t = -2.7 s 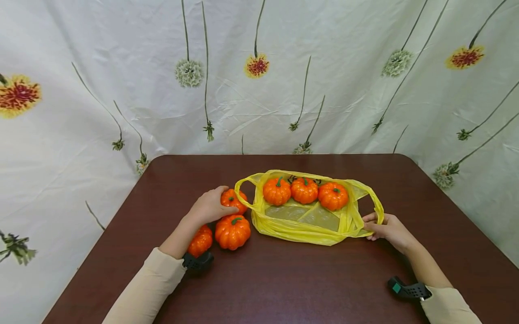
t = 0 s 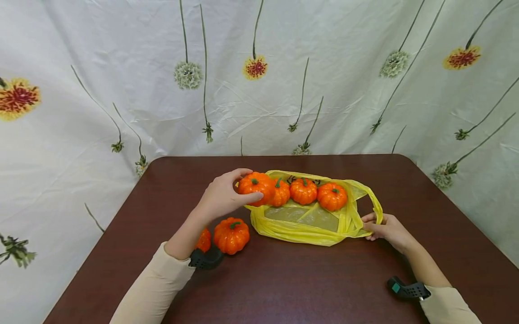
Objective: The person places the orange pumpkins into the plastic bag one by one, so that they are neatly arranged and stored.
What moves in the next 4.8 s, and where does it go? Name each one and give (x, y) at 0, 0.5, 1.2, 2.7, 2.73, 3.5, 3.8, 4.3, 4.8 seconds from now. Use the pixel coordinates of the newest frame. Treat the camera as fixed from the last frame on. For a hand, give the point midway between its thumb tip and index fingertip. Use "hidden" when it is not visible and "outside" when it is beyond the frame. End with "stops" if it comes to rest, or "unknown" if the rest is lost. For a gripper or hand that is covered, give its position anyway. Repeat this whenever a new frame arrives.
small orange pumpkin: (256, 189) (276, 196) (299, 202) (329, 218) stops
left hand: (249, 183) (269, 190) (291, 197) (320, 214) (320, 214) (324, 216) (324, 216) (322, 214) (311, 214)

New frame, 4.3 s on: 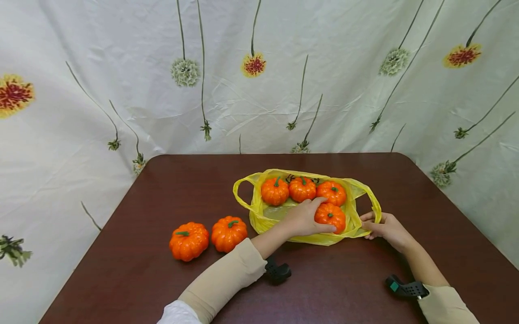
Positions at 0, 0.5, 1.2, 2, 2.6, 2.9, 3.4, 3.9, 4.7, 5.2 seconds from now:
small orange pumpkin: (189, 242) (189, 242) (189, 242) (189, 242) (189, 242) (189, 242) (189, 242) (188, 243) (191, 227) (202, 217)
left hand: (321, 213) (310, 213) (276, 211) (238, 221) (205, 218) (191, 219) (183, 230) (182, 234) (186, 218) (197, 210)

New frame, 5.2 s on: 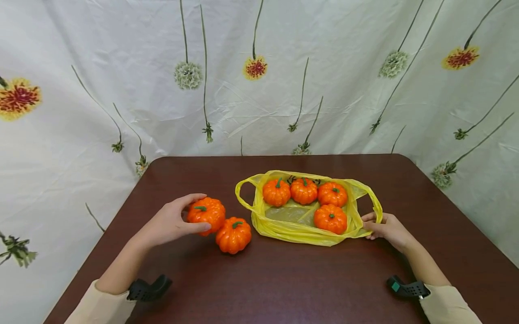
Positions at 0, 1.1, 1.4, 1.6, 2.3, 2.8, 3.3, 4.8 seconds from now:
small orange pumpkin: (206, 216) (255, 204) (271, 205) (280, 205) (298, 207) (302, 207) (302, 209) (302, 215)
left hand: (199, 210) (249, 200) (264, 200) (273, 199) (291, 201) (294, 201) (295, 204) (293, 206)

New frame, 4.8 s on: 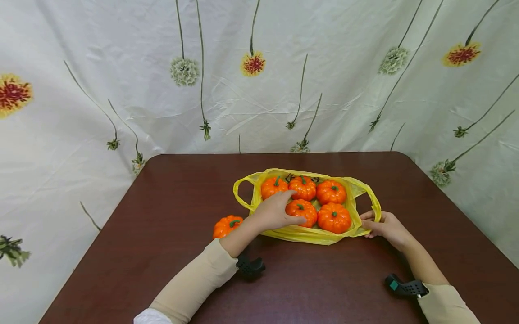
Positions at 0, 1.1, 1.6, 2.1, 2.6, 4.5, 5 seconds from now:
small orange pumpkin: (228, 228) (228, 228) (228, 228) (228, 228) (230, 235) (254, 212) (271, 200)
left hand: (291, 205) (255, 208) (235, 220) (225, 225) (224, 228) (247, 204) (263, 193)

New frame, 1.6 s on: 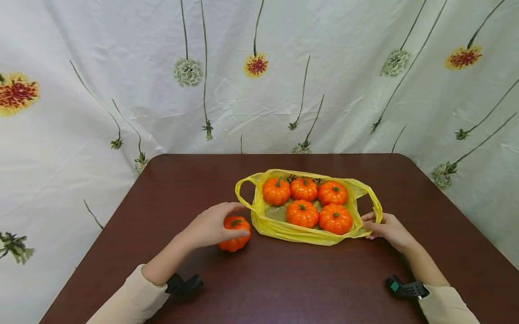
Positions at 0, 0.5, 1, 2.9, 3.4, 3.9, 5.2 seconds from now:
small orange pumpkin: (234, 234) (234, 234) (234, 233) (257, 210) (274, 199) (278, 198) hidden
left hand: (237, 219) (227, 225) (226, 227) (249, 204) (265, 194) (267, 194) unknown

